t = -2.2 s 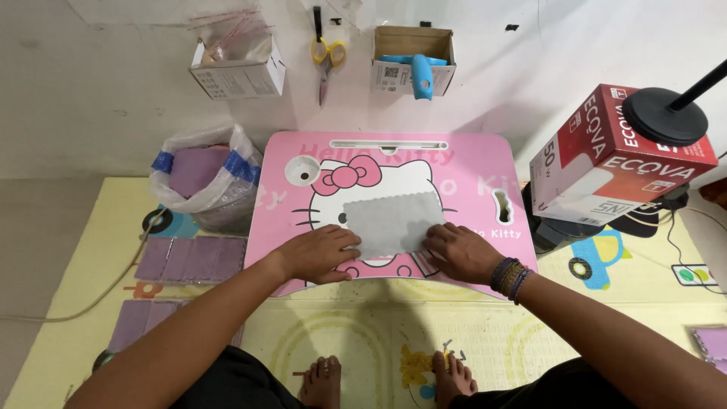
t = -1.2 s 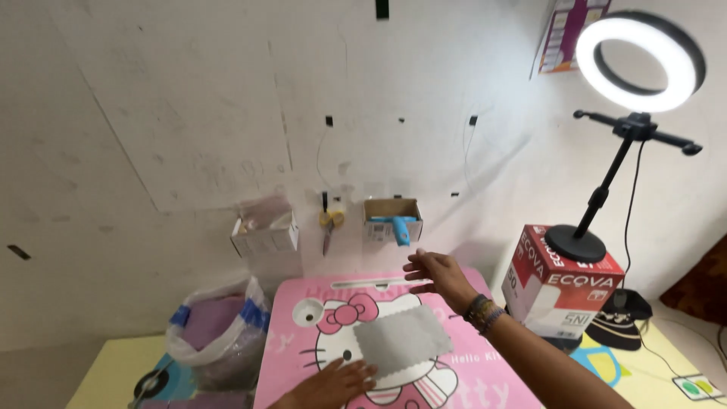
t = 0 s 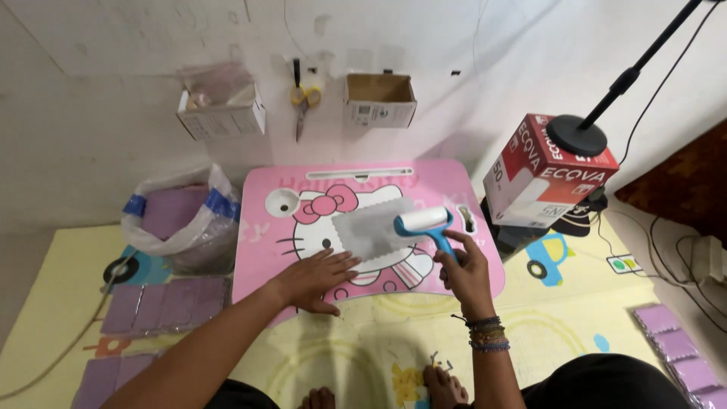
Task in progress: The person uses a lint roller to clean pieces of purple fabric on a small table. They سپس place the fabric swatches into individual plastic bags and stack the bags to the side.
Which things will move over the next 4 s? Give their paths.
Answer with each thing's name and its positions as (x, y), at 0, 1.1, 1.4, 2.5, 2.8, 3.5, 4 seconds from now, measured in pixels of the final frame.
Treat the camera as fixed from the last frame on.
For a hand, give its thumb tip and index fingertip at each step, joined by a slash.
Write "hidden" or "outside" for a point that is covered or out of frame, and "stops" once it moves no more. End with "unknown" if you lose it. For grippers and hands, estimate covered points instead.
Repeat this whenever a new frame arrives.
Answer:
blue lint roller: (431, 231) (413, 225) (412, 245) (386, 245) (359, 252) (343, 227) (357, 250)
left hand: (336, 317)/(356, 275) (336, 312)/(352, 278) (335, 312)/(352, 279) (329, 275)/(326, 250) (310, 255)/(308, 238) stops
right hand: (439, 254)/(444, 234) (422, 239)/(424, 225) (425, 260)/(423, 245) (395, 261)/(390, 246) (368, 270)/(362, 255) (350, 241)/(346, 229) (360, 264)/(358, 253)

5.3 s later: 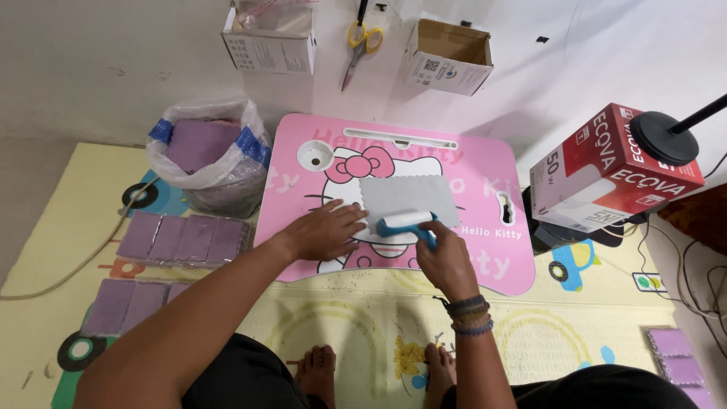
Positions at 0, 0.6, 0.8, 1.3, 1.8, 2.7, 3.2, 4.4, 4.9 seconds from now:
purple and grey scalloped cloth: (408, 202) (389, 201) (402, 206) (404, 199) (396, 202) (403, 198) stops
blue lint roller: (410, 227) (395, 178) (403, 203) (423, 227) (409, 173) (439, 218) (425, 174) (434, 171) (452, 224)
right hand: (421, 244)/(417, 231) (401, 198)/(401, 183) (409, 225)/(409, 209) (433, 244)/(431, 231) (414, 193)/(413, 177) (449, 236)/(448, 224) (433, 194)/(432, 179) (443, 188)/(441, 174) (462, 244)/(461, 230)

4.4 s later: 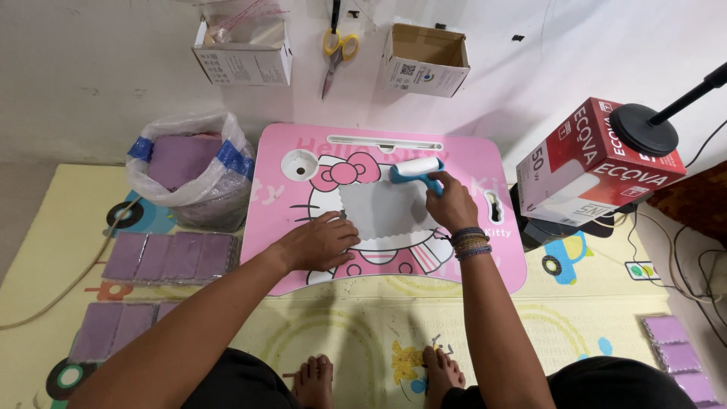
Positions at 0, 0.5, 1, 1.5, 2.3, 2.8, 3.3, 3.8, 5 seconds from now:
purple and grey scalloped cloth: (389, 209) (388, 208) (392, 209) (395, 212) (394, 214) (397, 213) (404, 219) (401, 230) (390, 221)
blue lint roller: (420, 175) (441, 229) (446, 242) (474, 187) (439, 66) (443, 75) stops
left hand: (354, 258)/(355, 244) (352, 258)/(353, 243) (343, 247)/(350, 228) (342, 249)/(351, 231) (345, 251)/(353, 232) (349, 250)/(355, 230) (356, 242)/(357, 215) (391, 294)/(409, 273) (370, 216)/(362, 201)
right hand: (429, 193)/(427, 178) (451, 249)/(449, 234) (453, 255)/(445, 268) (481, 195)/(471, 198) (450, 70)/(432, 76) (441, 137)/(424, 136) (452, 256)/(428, 229) (441, 251)/(423, 229) (414, 226)/(414, 205)

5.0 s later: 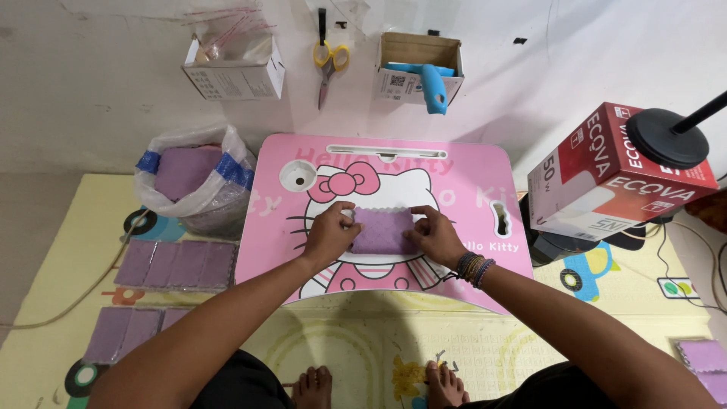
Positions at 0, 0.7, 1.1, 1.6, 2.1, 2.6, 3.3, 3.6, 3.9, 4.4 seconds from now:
left hand: (360, 225)/(354, 209) (357, 223)/(350, 208) (357, 223)/(351, 207) (358, 226)/(351, 209) (356, 226)/(351, 210) (356, 228)/(356, 218) (388, 271)/(380, 253) (390, 277)/(388, 253) (381, 275)/(379, 252) (370, 268)/(370, 248)
right hand: (409, 236)/(410, 213) (409, 233)/(412, 211) (409, 233)/(412, 211) (410, 234)/(412, 212) (410, 233)/(413, 207) (410, 230)/(396, 217) (390, 224)/(390, 195) (405, 227)/(408, 197) (394, 242)/(405, 207) (391, 239)/(402, 202)

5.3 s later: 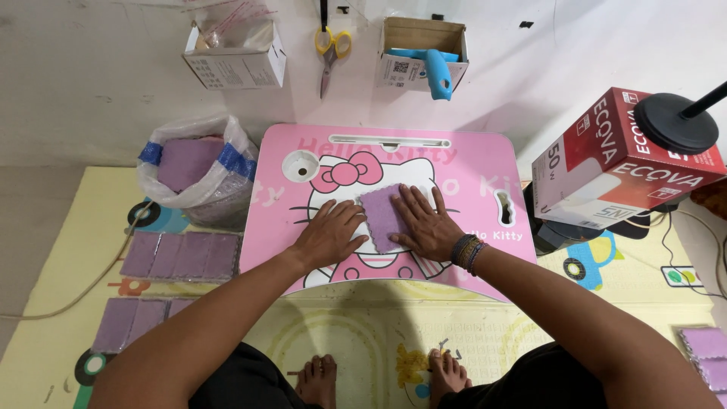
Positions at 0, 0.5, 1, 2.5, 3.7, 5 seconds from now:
left hand: (366, 236)/(364, 218) (363, 202)/(359, 197) (365, 202)/(362, 202) (368, 208)/(372, 205) (361, 235)/(367, 223) (366, 273)/(374, 235)
right hand: (388, 237)/(392, 197) (386, 241)/(386, 200) (386, 242)/(386, 201) (410, 208)/(404, 205) (398, 223)/(391, 202) (427, 225)/(433, 213)

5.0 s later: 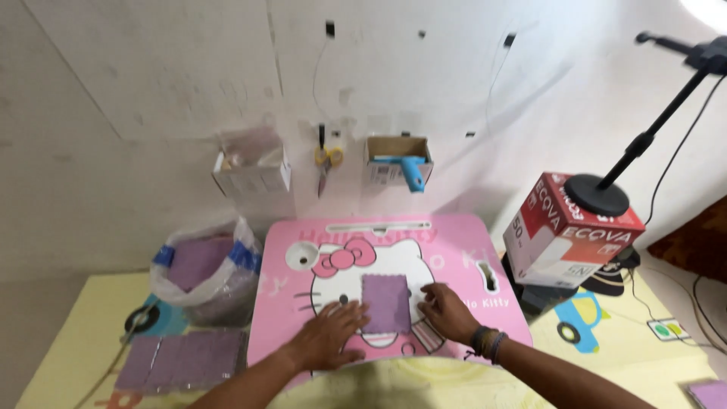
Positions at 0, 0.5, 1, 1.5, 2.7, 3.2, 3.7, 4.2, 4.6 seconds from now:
blue lint roller: (408, 167) (408, 167) (418, 166) (405, 315) (395, 286) (382, 305) (418, 318) (404, 294) (377, 283)
left hand: (368, 355)/(372, 316) (349, 356)/(372, 333) (358, 395)/(380, 351) (354, 406)/(380, 363) (351, 391)/(376, 352) (342, 367)/(339, 342) (348, 373)/(355, 341) (353, 378)/(362, 344) (354, 379)/(363, 346)
right hand: (419, 302)/(422, 290) (433, 169)/(402, 188) (436, 206)/(422, 193) (422, 335)/(422, 323) (414, 299)/(412, 290) (406, 312)/(400, 304) (444, 328)/(435, 318) (430, 300)/(423, 292) (404, 290)/(397, 282)

